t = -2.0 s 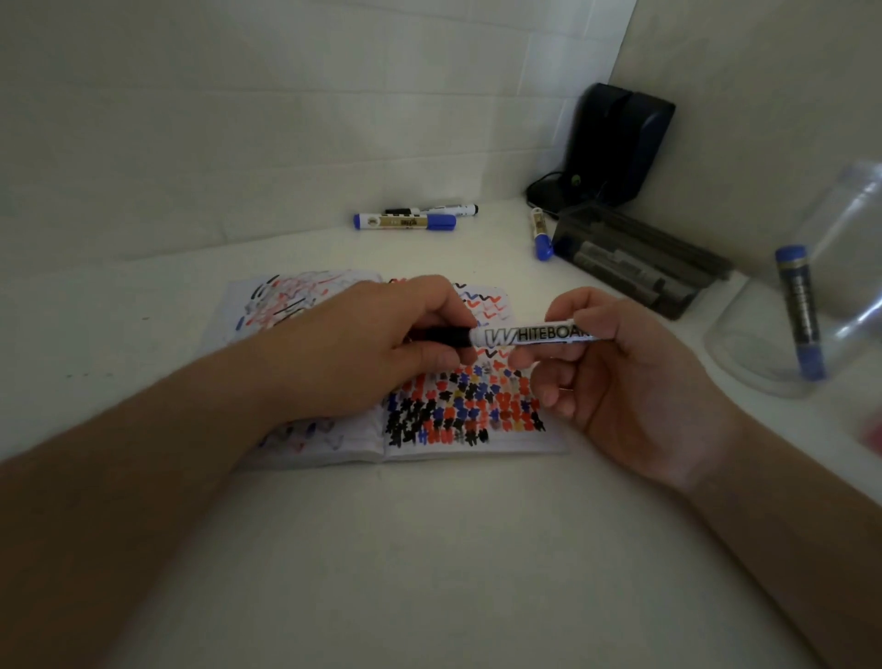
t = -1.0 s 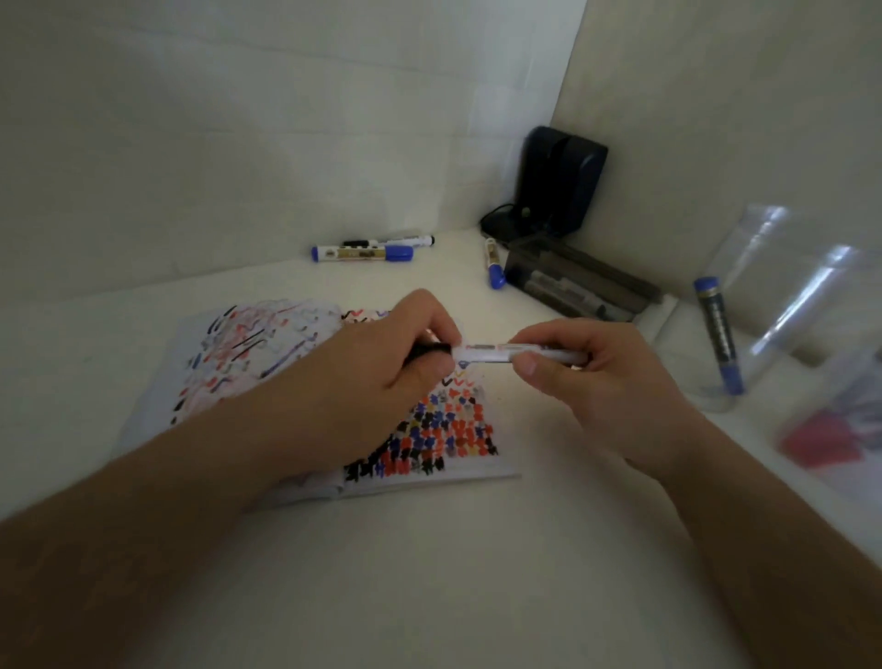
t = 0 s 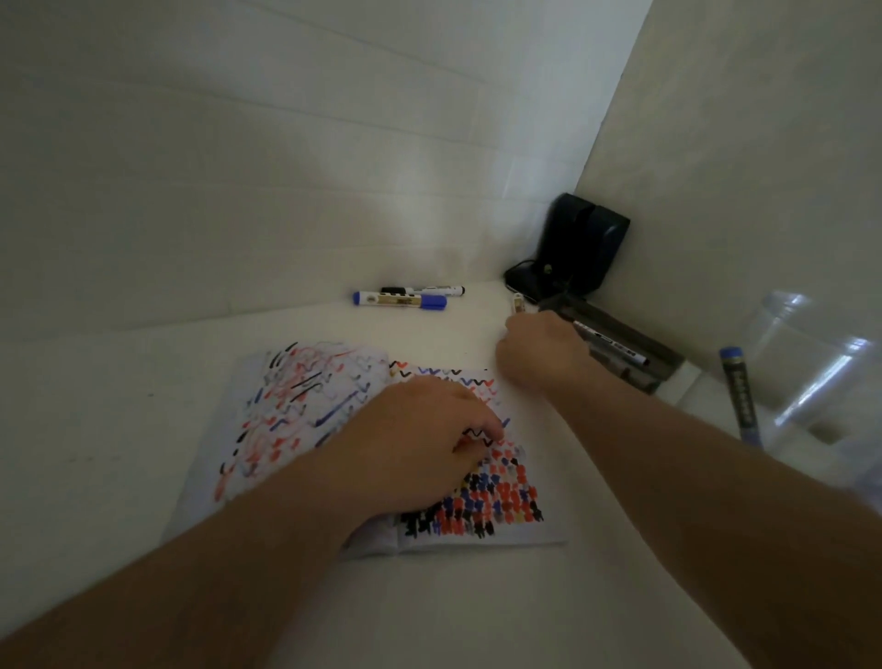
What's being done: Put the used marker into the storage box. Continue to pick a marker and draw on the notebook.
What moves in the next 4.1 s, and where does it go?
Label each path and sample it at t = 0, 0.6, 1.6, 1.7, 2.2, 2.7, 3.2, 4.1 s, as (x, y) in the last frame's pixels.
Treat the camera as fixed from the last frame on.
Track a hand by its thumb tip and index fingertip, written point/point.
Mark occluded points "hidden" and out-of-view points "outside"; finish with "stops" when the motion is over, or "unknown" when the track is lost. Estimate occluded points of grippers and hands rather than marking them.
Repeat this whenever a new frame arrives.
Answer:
blue marker with white and gold barrel: (520, 309) (478, 354) (569, 412) (606, 421) (572, 454) (566, 456) (563, 453) (548, 409)
blue marker cap: (516, 374) (491, 412) (452, 426) (436, 424) (441, 431) (443, 434) (443, 435) (446, 419)
left hand: (493, 431)/(510, 418) (494, 370)/(494, 380) (506, 447)/(508, 396) (469, 452)/(492, 408) (480, 484)/(495, 420) (487, 489)/(499, 425) (488, 489)/(501, 423) (459, 438)/(467, 419)
right hand: (515, 337)/(520, 340) (496, 417)/(501, 405) (547, 399)/(510, 380) (580, 426)/(552, 414) (509, 479)/(546, 487) (509, 480)/(544, 487) (506, 482)/(543, 488) (581, 406)/(523, 409)

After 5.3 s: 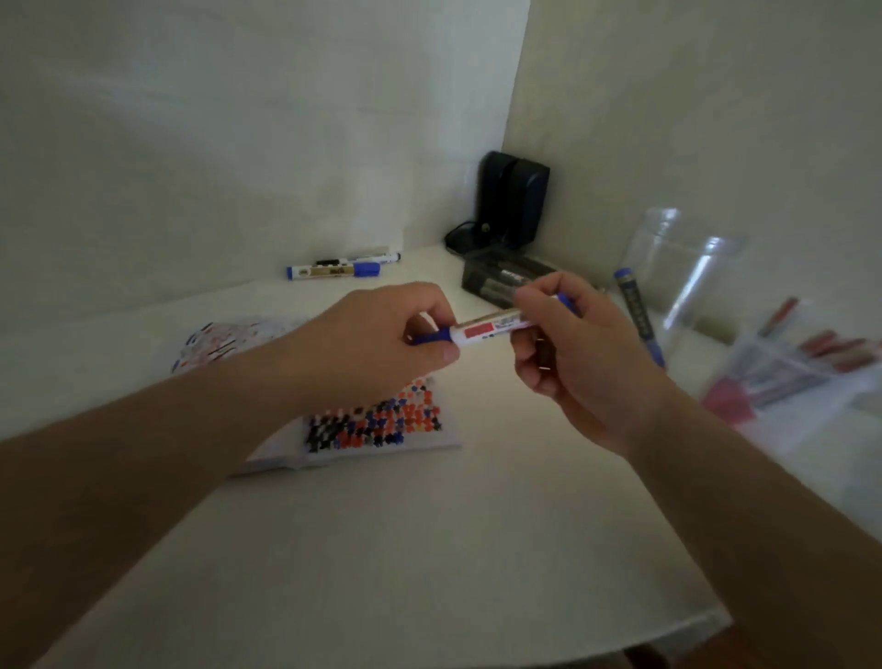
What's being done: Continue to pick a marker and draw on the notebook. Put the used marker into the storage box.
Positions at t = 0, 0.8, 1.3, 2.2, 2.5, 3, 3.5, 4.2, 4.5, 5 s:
blue marker with white and gold barrel: (493, 324) (584, 319) (645, 316) stops
blue marker with white and gold barrel: (332, 270) (332, 270) (323, 268) (422, 354) (418, 360) (417, 362) (476, 341) (468, 381) stops
blue marker cap: (367, 269) (367, 269) (355, 269) hidden hidden (359, 380) (335, 376) hidden hidden hidden
left hand: (463, 344)/(461, 334) (413, 369)/(430, 363) (340, 347)/(362, 352) (407, 382)/(380, 365) (400, 388)/(387, 379) (403, 381)/(386, 373) (356, 401)/(381, 361) (379, 448)/(409, 400) stops
right hand: (521, 295)/(526, 310) (602, 242)/(607, 217) (340, 272)/(346, 263) (387, 344)/(421, 363) (394, 351)/(412, 365) (386, 362)/(420, 365) (435, 365)/(455, 361) (416, 404)/(452, 409) (418, 409)/(456, 413) (421, 410)/(456, 412)

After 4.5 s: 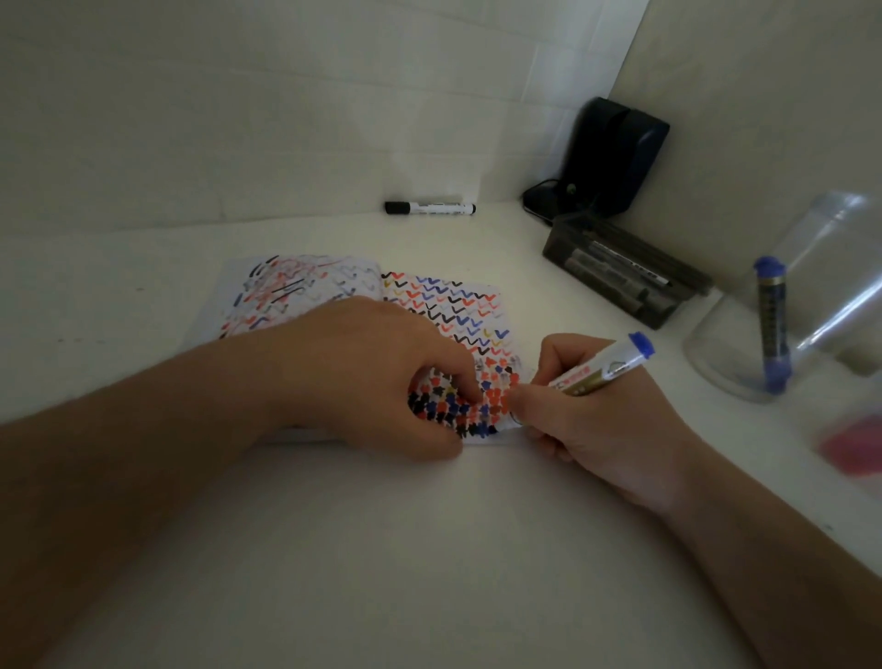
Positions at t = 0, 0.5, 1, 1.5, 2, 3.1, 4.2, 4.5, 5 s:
blue marker with white and gold barrel: (584, 378) (585, 377) (617, 343) (542, 347) (519, 338) (754, 276) (761, 293) stops
slim white marker with black cap: (430, 208) (430, 208) (430, 208) (430, 208) (430, 208) (430, 208) (425, 213) (439, 237) (495, 328)
blue marker cap: hidden hidden (438, 333) (449, 352) (457, 329) (654, 278) (743, 333) stops
black marker cap: (397, 208) (397, 208) (397, 208) (397, 208) (397, 208) (397, 208) (398, 207) (409, 228) (485, 324)
left hand: (469, 437)/(497, 380) (471, 438)/(497, 379) (452, 351)/(483, 316) (471, 384)/(468, 333) (477, 272)/(478, 320) (693, 273)/(705, 289) (449, 309)/(465, 312) (442, 304)/(457, 310) (480, 361)/(480, 339)
right hand: (508, 395)/(557, 410) (512, 397)/(559, 409) (540, 351)/(575, 350) (574, 349)/(534, 335) (548, 335)/(530, 329) outside (435, 223)/(425, 206) (424, 217)/(425, 220) (492, 327)/(478, 321)

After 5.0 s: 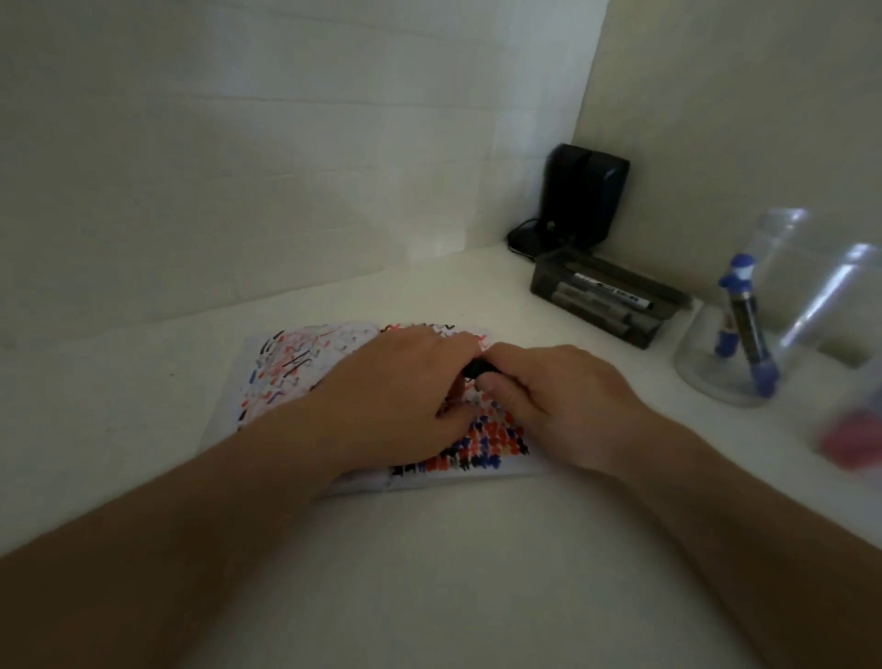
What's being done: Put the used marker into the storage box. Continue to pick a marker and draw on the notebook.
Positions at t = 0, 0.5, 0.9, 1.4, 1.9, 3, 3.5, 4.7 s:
slim white marker with black cap: (491, 368) (563, 360) (628, 328) (581, 400) (583, 404) (583, 405) (548, 377) (520, 362)
black marker cap: (477, 368) (459, 375) (446, 380) hidden hidden hidden (455, 369) hidden
left hand: (476, 403)/(473, 383) (469, 381)/(453, 370) (464, 383)/(482, 372) (473, 412)/(515, 411) (476, 413)/(519, 416) (475, 413)/(516, 416) (463, 380)/(469, 364) (487, 316)/(471, 346)
right hand: (481, 372)/(471, 366) (536, 379)/(556, 363) (587, 338)/(575, 336) (534, 441)/(544, 430) (521, 423)/(553, 435) (523, 424)/(553, 435) (564, 371)/(529, 370) (541, 357)/(527, 368)

